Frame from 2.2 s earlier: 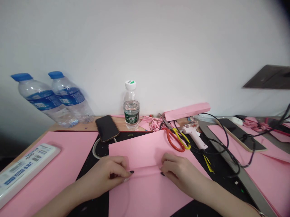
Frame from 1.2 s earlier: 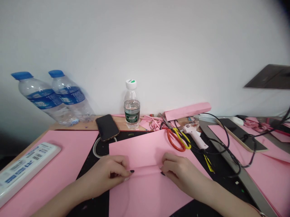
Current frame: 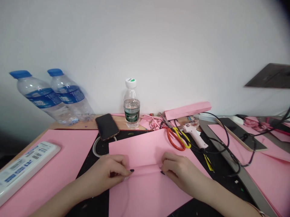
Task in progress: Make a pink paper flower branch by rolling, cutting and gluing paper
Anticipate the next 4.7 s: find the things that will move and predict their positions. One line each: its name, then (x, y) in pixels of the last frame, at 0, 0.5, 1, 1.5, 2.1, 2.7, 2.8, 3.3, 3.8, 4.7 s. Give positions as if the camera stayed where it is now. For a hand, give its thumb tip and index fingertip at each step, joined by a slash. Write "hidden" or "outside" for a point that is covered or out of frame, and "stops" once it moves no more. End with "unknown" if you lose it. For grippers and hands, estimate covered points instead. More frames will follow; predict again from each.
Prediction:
rolled pink paper tube: (146, 169) (146, 169) (146, 168) (145, 164) (144, 160) (143, 156) (143, 156) (143, 155) (143, 155) (146, 155)
left hand: (127, 173)/(126, 183) (127, 173)/(127, 183) (125, 172)/(130, 179) (124, 165)/(130, 170) (126, 166)/(130, 160) (123, 162)/(130, 154) (123, 161)/(129, 154) (121, 158)/(126, 154) (122, 156)/(126, 151) (122, 154)/(123, 142)
right hand: (167, 168)/(167, 177) (166, 168)/(166, 177) (166, 168)/(163, 175) (164, 162)/(159, 163) (164, 161)/(159, 160) (165, 158)/(160, 156) (166, 158)/(160, 155) (166, 158)/(159, 155) (166, 158)/(160, 153) (169, 156)/(170, 148)

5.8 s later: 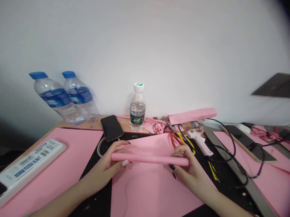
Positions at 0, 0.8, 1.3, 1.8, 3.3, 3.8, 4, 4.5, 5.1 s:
rolled pink paper tube: (150, 159) (149, 160) (146, 165) (144, 166) (145, 167) (145, 167) (145, 166) (151, 169) (135, 149)
left hand: (127, 158)/(128, 144) (128, 159)/(127, 145) (123, 165)/(126, 160) (126, 166)/(127, 162) (125, 166)/(125, 166) (126, 166)/(126, 166) (127, 168)/(126, 167) (135, 175)/(134, 193) (134, 163)/(136, 160)
right hand: (173, 162)/(176, 158) (172, 162)/(176, 161) (172, 167)/(172, 167) (170, 169)/(170, 169) (170, 171)/(169, 170) (170, 170)/(170, 170) (169, 171)/(169, 170) (175, 161)/(177, 152) (200, 142)/(202, 140)

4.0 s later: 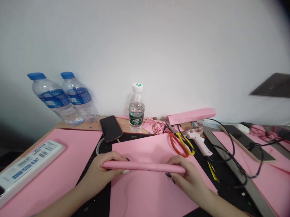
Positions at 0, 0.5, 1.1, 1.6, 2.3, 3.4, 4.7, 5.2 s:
rolled pink paper tube: (144, 166) (150, 170) (134, 149) (139, 158) (138, 156) (141, 154) (139, 152) (139, 151)
pale pink hot glue gun: (196, 137) (196, 137) (196, 137) (199, 138) (197, 140) (167, 167) (166, 173) (165, 174)
left hand: (127, 168)/(125, 167) (134, 176)/(133, 194) (133, 164)/(135, 161) (137, 182)/(136, 175) (139, 180)/(135, 175) (141, 183)/(139, 172) (138, 178)/(136, 173) (139, 177)/(137, 173)
right hand: (169, 171)/(168, 170) (174, 161)/(176, 152) (199, 142)/(201, 140) (201, 144)/(203, 145) (191, 151)/(192, 151) (164, 178)/(163, 177) (164, 182)/(166, 187) (165, 184)/(168, 191)

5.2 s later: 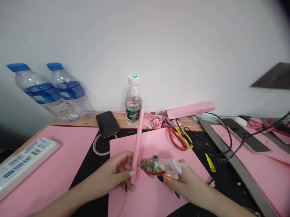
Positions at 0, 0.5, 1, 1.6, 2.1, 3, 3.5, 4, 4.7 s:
rolled pink paper tube: (137, 146) (137, 146) (137, 146) (137, 146) (138, 147) (141, 150) (142, 151) (141, 152) (149, 168)
pale pink hot glue gun: (164, 168) (164, 171) (163, 174) (163, 177) (163, 177) (167, 166) (172, 157) (193, 130) (192, 131)
left hand: (137, 172)/(135, 168) (138, 170)/(137, 163) (138, 170)/(137, 163) (138, 169)/(137, 164) (138, 172)/(137, 160) (138, 176)/(139, 163) (137, 178)/(140, 163) (136, 176)/(140, 159) (136, 183)/(144, 173)
right hand: (163, 177)/(166, 184) (164, 181)/(158, 185) (166, 184)/(160, 189) (167, 188)/(167, 193) (166, 188)/(161, 195) (167, 176)/(165, 179) (168, 166)/(166, 169) (192, 137)/(191, 129) (171, 155)/(166, 144)

